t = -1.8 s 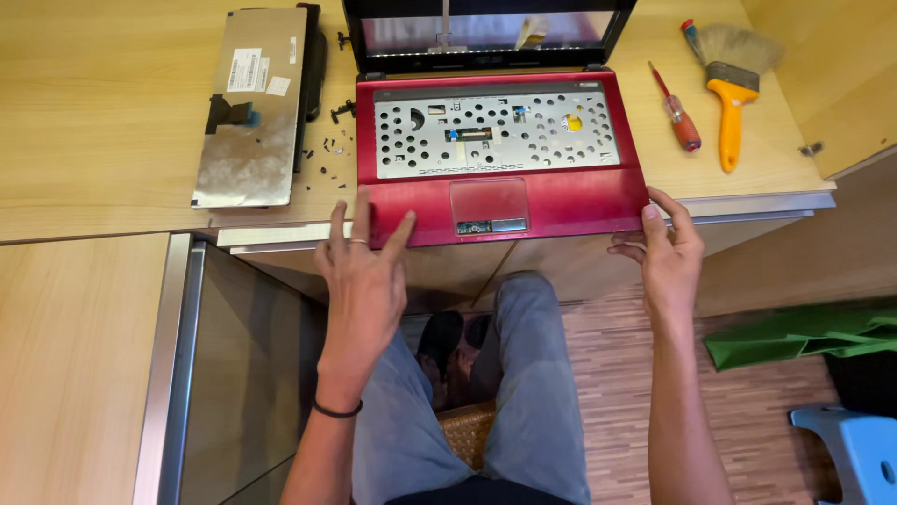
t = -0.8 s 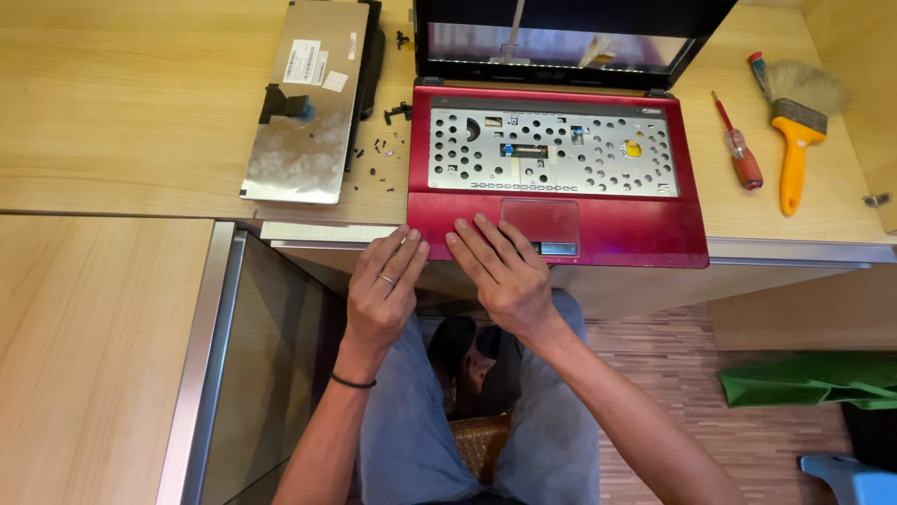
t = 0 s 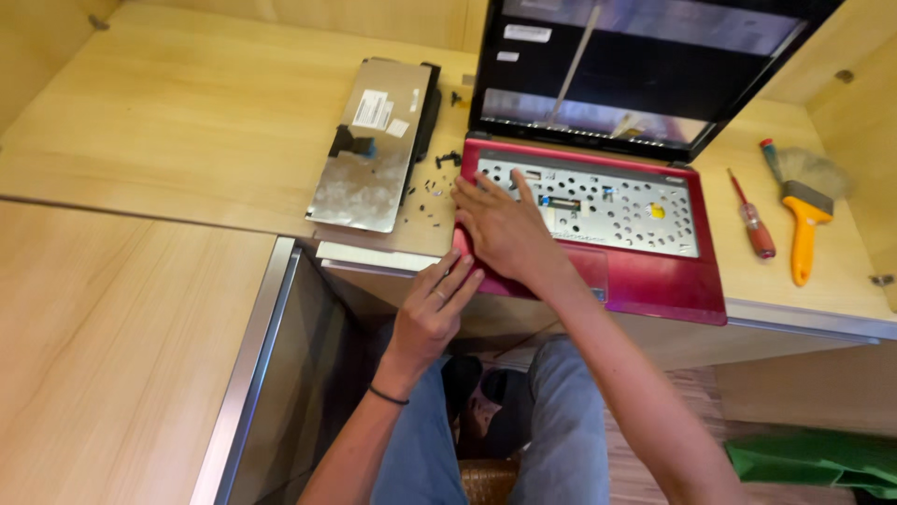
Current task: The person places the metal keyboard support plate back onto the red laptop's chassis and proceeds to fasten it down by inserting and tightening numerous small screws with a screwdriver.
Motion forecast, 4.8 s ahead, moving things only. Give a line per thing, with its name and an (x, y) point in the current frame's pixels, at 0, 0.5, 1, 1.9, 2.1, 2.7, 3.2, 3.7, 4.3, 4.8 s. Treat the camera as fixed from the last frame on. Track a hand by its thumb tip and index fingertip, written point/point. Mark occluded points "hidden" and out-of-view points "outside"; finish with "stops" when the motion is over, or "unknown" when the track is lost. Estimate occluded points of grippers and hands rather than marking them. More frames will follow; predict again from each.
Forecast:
left hand: (459, 287)/(485, 274) (469, 285)/(476, 258) (453, 297)/(480, 259) (544, 164)/(560, 159) (578, 164)/(585, 158) (654, 167)/(632, 168) (705, 192)/(666, 173) (695, 195)/(657, 164) (691, 196)/(664, 167) (516, 211)/(538, 201)
right hand: (458, 214)/(448, 190) (453, 185)/(462, 148) (517, 164)/(509, 148) (605, 176)/(590, 162) (645, 180)/(630, 166) (696, 168)/(698, 168) (715, 194)/(698, 207) (713, 296)/(701, 317) (695, 302)/(663, 322) (631, 233)/(614, 224)

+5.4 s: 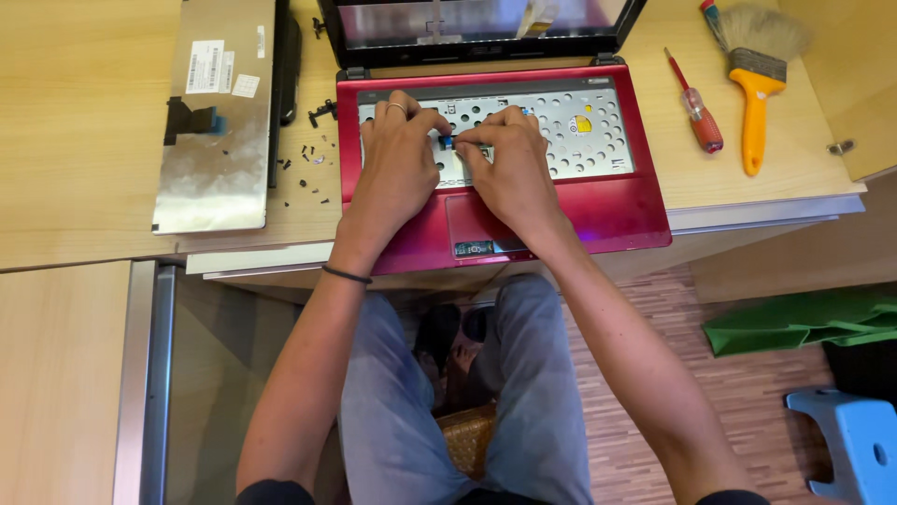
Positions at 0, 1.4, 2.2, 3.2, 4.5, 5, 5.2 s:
left hand: (424, 143)/(446, 135) (451, 157)/(448, 151) (443, 144)/(445, 148) (448, 159)/(449, 148) (454, 154)/(453, 141) (445, 148)/(450, 140) (423, 149)/(449, 140)
right hand: (465, 146)/(459, 144) (454, 133)/(447, 123) (466, 153)/(458, 141) (471, 140)/(462, 129) (468, 126)/(464, 123) (476, 147)/(465, 138) (467, 150)/(458, 141)

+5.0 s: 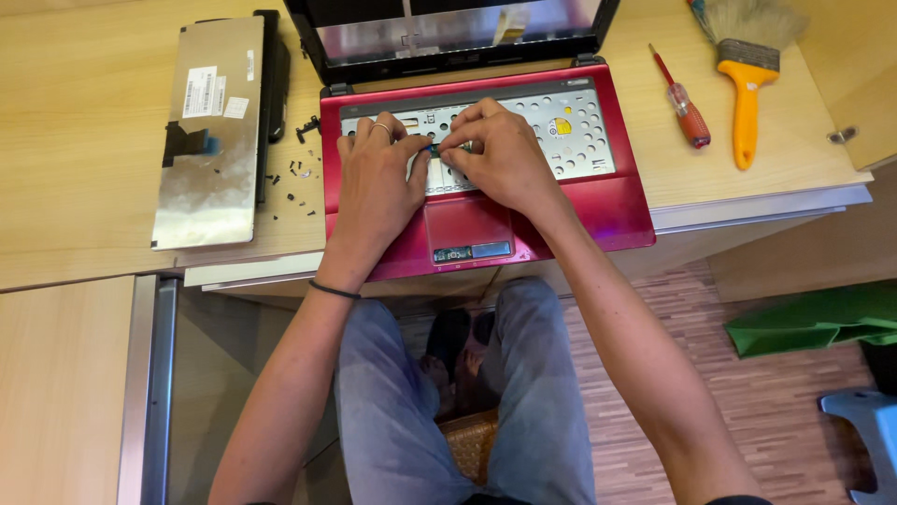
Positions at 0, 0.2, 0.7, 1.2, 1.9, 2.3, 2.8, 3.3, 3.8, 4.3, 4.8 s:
left hand: (425, 157)/(429, 148) (404, 159)/(428, 148) (400, 161)/(430, 150) (408, 163)/(430, 157) (411, 191)/(426, 162) (407, 191)/(426, 159) (406, 190)/(425, 159) (408, 191)/(423, 157) (408, 195)/(424, 159) (440, 212)/(428, 160) (430, 193)/(432, 154)
right hand: (454, 154)/(443, 146) (446, 157)/(437, 150) (426, 158)/(434, 150) (440, 154)/(436, 148) (432, 140)/(426, 132) (437, 139)/(430, 130) (442, 139)/(437, 131) (439, 147)/(433, 140) (433, 141)/(430, 143) (452, 156)/(430, 152) (470, 138)/(453, 130)

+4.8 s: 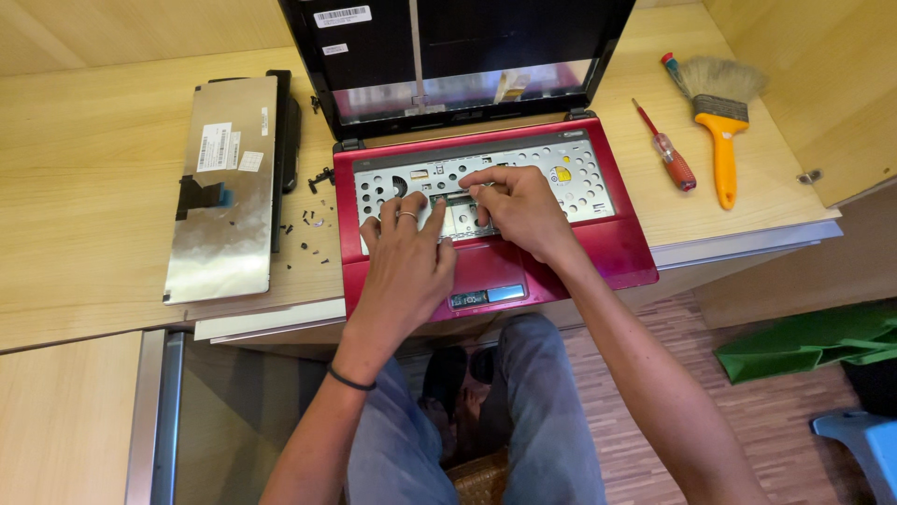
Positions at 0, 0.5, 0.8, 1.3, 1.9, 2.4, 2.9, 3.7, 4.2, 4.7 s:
left hand: (442, 245)/(441, 207) (441, 246)/(439, 212) (424, 242)/(432, 213) (424, 241)/(432, 212) (439, 244)/(434, 211) (432, 236)/(435, 203) (447, 240)/(440, 195) (446, 239)/(439, 199) (475, 167)/(489, 157) (486, 164)/(504, 163)
right hand: (478, 192)/(460, 185) (467, 200)/(454, 194) (452, 201)/(440, 196) (453, 209)/(434, 203) (457, 202)/(442, 198) (466, 198)/(445, 177) (507, 165)/(499, 158) (606, 208)/(603, 179) (511, 167)/(506, 164) (514, 172)/(511, 176)

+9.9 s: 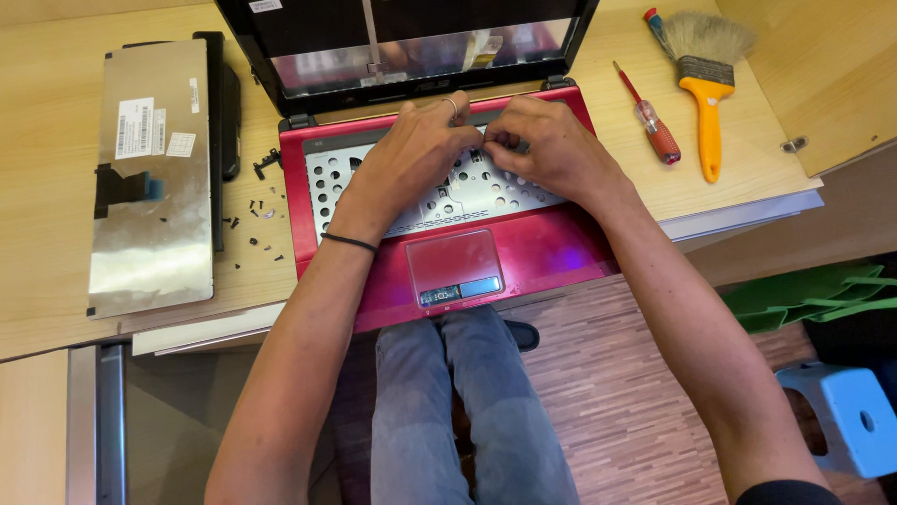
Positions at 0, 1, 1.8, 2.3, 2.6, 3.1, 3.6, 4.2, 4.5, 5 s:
left hand: (456, 142)/(466, 151) (468, 144)/(474, 145) (459, 131)/(473, 136) (462, 133)/(472, 137) (463, 136)/(474, 138) (461, 135)/(470, 139) (461, 142)/(472, 146) (461, 151)/(471, 152) (417, 204)/(428, 172) (414, 220)/(419, 185)
right hand: (489, 145)/(490, 141) (488, 145)/(487, 137) (484, 140)/(484, 138) (483, 141)/(482, 137) (481, 144)/(483, 137) (480, 147)/(479, 138) (491, 160)/(478, 140) (498, 147)/(486, 129) (503, 158)/(494, 139) (561, 124)/(566, 90)

